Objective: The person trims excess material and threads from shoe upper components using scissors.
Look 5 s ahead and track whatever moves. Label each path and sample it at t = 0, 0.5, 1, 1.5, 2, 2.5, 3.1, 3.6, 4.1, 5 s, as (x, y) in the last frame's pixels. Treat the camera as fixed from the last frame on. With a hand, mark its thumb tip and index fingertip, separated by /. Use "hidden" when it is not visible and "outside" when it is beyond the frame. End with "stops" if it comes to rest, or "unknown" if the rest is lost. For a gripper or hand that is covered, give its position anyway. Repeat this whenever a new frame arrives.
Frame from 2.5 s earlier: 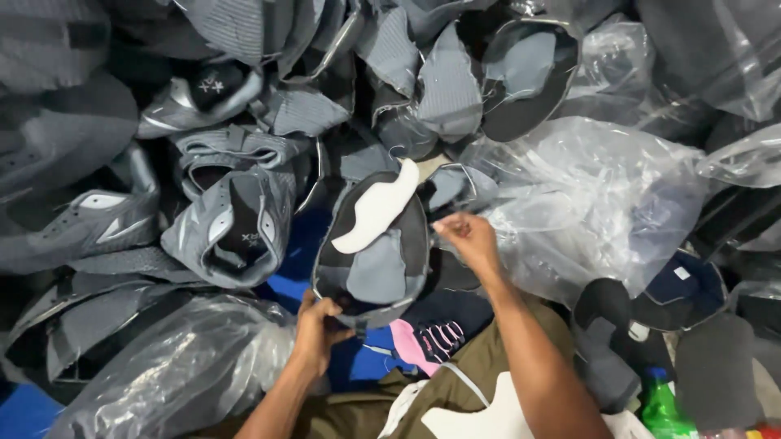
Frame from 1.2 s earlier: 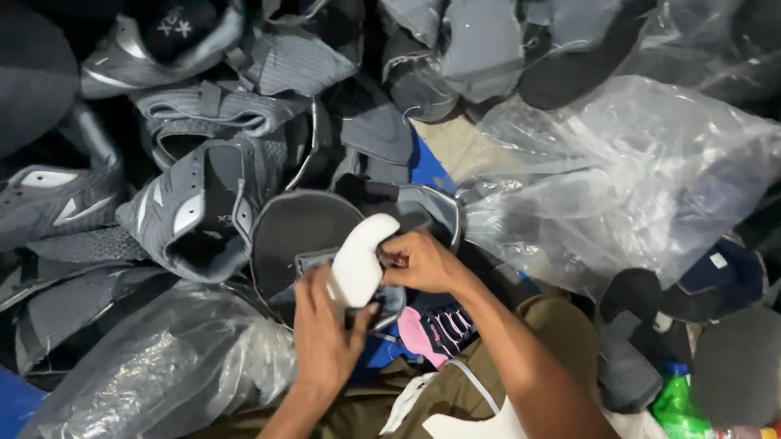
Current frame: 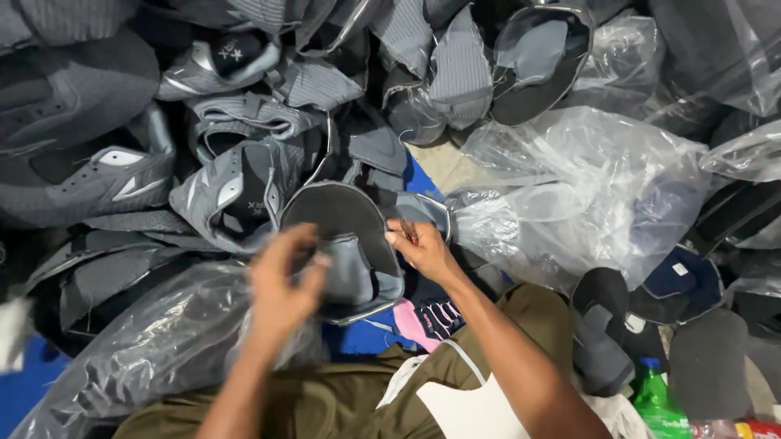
red-handled thread snips: hidden (392, 241) (389, 239) (391, 243) (380, 241) (410, 247) (378, 265) (366, 268) (368, 272) (362, 260)
gray shoe upper with HRX tongue: (342, 250) (353, 280) (354, 276) (355, 282) (355, 274) (355, 277) (349, 276) (346, 277) (347, 278) (359, 273)
left hand: (321, 259)/(311, 228) (364, 273)/(353, 256) (359, 270)/(355, 257) (366, 264)/(358, 262) (354, 277)/(356, 264) (343, 277)/(354, 261) (340, 279)/(355, 263) (346, 280)/(356, 264) (344, 275)/(349, 266) (324, 282)/(321, 281)
right hand: (389, 237)/(383, 230) (381, 252)/(380, 250) (377, 253)/(383, 254) (378, 258)/(384, 252) (379, 255)/(392, 250) (405, 265)/(404, 243) (376, 280)/(380, 259) (370, 282)/(370, 261) (370, 282)/(378, 273) (367, 273)/(357, 253)

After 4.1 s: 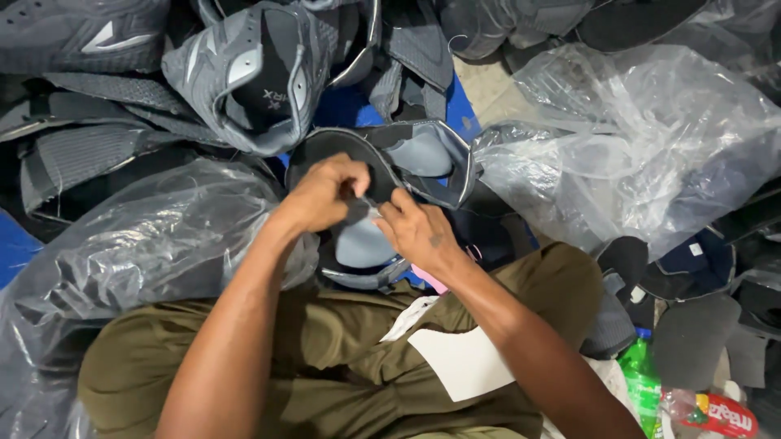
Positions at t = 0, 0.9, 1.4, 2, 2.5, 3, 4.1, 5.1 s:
red-handled thread snips: (375, 210) (372, 195) (358, 210) (352, 208) (364, 219) (381, 195) (428, 146) (404, 181)
gray shoe upper with HRX tongue: (348, 210) (359, 204) (364, 199) (357, 198) (360, 202) (364, 201) (381, 180) (385, 178)
left hand: (345, 205)/(354, 197) (317, 205)/(312, 203) (322, 206)/(313, 201) (331, 202)/(317, 186) (333, 204)/(324, 196) (319, 212)/(319, 199) (390, 225)/(378, 197) (382, 215)/(387, 189)
right hand: (375, 222)/(385, 213) (375, 211)/(369, 185) (361, 223)/(358, 200) (357, 219)/(349, 197) (367, 224)/(365, 214) (383, 212)/(377, 187) (433, 156)/(427, 136) (389, 193)/(410, 186)

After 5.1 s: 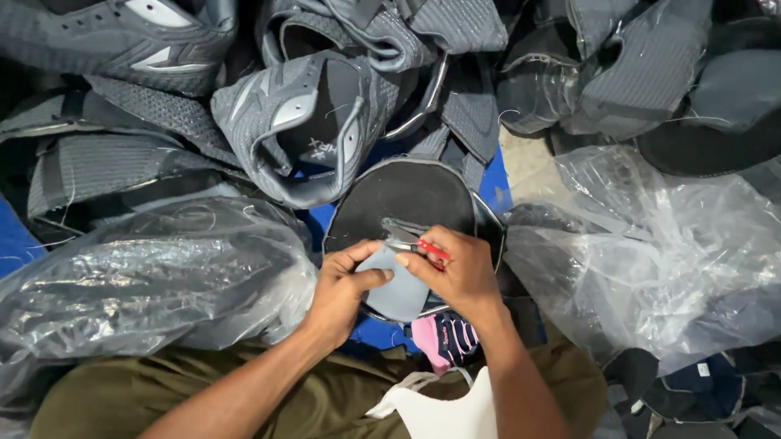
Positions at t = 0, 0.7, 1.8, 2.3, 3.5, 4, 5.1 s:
red-handled thread snips: (420, 246) (428, 249) (470, 233) hidden (450, 227) (471, 222) hidden
gray shoe upper with HRX tongue: (400, 238) (408, 239) (399, 259) (407, 256) (398, 250) (392, 250) (417, 312)
gray shoe upper with white accents: (487, 227) (487, 227) (487, 227) (487, 227) (487, 227) (487, 227) (527, 250)
left hand: (389, 278)/(400, 250) (394, 283)/(403, 258) (393, 241)/(388, 244) (396, 240)/(387, 214) (370, 206)/(370, 213) (344, 188)/(365, 216) (388, 312)/(401, 268)
right hand: (401, 257)/(425, 251) (413, 256)/(427, 249) (443, 247)/(455, 227) (455, 224)/(461, 214) (438, 234)/(462, 226) (441, 237)/(459, 220) (471, 403)/(474, 390)

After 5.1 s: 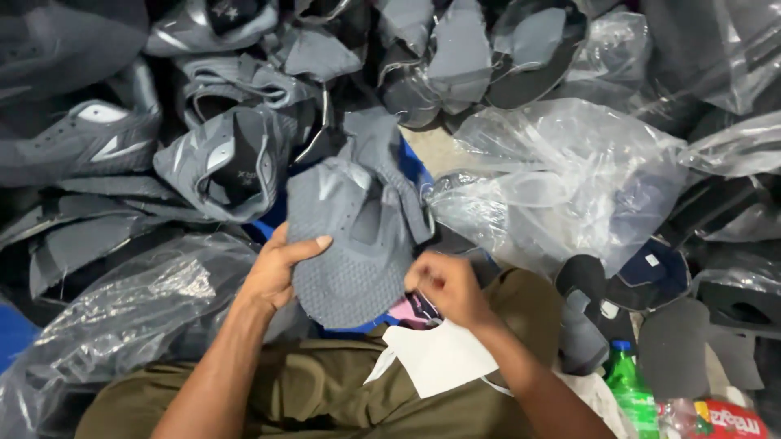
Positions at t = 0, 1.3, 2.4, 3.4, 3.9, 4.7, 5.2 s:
red-handled thread snips: hidden (371, 218) (369, 224) (368, 220) (371, 220) (392, 197) (420, 177)
gray shoe upper with HRX tongue: (353, 244) (345, 215) (346, 214) (349, 210) (351, 209) (370, 213) (387, 201)
left hand: (328, 245)/(332, 221) (316, 218)/(325, 213) (325, 256)/(330, 250) (332, 240)/(326, 242) (334, 241)/(327, 242) (361, 261)/(352, 261) (304, 249)/(297, 216)
right hand: (409, 285)/(412, 281) (356, 237)/(365, 213) (361, 240)/(368, 220) (362, 235)/(371, 213) (364, 228)/(374, 216) (372, 210)/(387, 197) (398, 187)/(415, 178)

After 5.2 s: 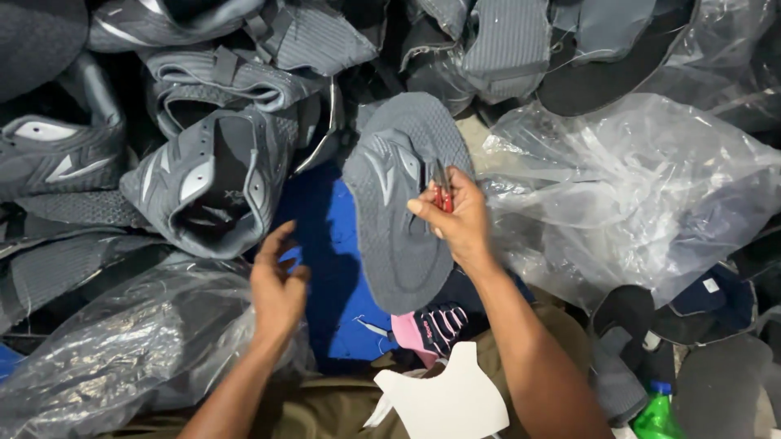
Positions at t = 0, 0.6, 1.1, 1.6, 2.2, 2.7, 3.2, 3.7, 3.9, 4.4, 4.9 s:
red-handled thread snips: (441, 190) (403, 212) (398, 203) (378, 233) (291, 242) (370, 226) (403, 246) (380, 237) (386, 233) (432, 223) (477, 214)
gray shoe upper with HRX tongue: (397, 219) (370, 231) (370, 226) (350, 240) (331, 252) (332, 252) (342, 252) (352, 248) (348, 246) (348, 250) (375, 256)
gray shoe upper with white accents: (423, 128) (423, 128) (423, 128) (423, 128) (423, 128) (423, 128) (423, 128) (423, 128) (423, 128) (423, 128) (410, 139)
left hand: (296, 268)/(288, 227) (314, 243)/(309, 254) (300, 240)/(309, 251) (297, 238)/(301, 247) (294, 240)/(302, 252) (258, 239)/(282, 246) (312, 256)/(319, 228) (323, 254)/(328, 223) (321, 248)/(327, 224) (309, 243)/(308, 217) (325, 244)/(320, 240)
right hand: (411, 203)/(433, 190) (382, 232)/(396, 213) (376, 228)/(392, 214) (365, 245)/(367, 220) (287, 256)/(301, 236) (355, 242)/(371, 218) (385, 252)/(397, 239) (367, 245)/(389, 237) (371, 242)/(393, 233) (413, 215)/(417, 220) (441, 216)/(464, 216)

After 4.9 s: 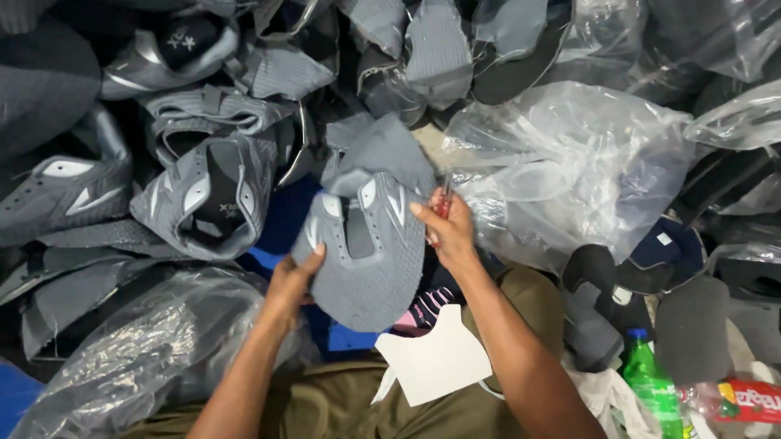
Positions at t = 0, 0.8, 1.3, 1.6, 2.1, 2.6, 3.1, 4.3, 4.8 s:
red-handled thread snips: (443, 204) (399, 219) (408, 211) (405, 207) (405, 222) (403, 228) (415, 242) (408, 306) (403, 310)
gray shoe upper with HRX tongue: (362, 254) (359, 297) (376, 303) (378, 304) (382, 307) (373, 309) (365, 300) (378, 327) (383, 320)
gray shoe upper with white accents: (381, 152) (357, 204) (367, 206) (364, 206) (361, 208) (355, 213) (361, 216) (313, 230) (313, 230)
left hand: (318, 249)/(315, 249) (338, 238)/(341, 228) (357, 255)/(362, 253) (365, 259)/(361, 259) (365, 270)/(362, 258) (355, 261)/(338, 270) (360, 291)/(346, 261) (382, 329)/(372, 279) (347, 317)/(357, 297)
right hand: (412, 209)/(433, 208) (381, 225)/(388, 232) (391, 210)/(395, 217) (392, 205)/(392, 215) (386, 224)/(396, 226) (402, 238)/(390, 231) (408, 254)/(415, 241) (404, 319)/(416, 301) (403, 332)/(405, 304)

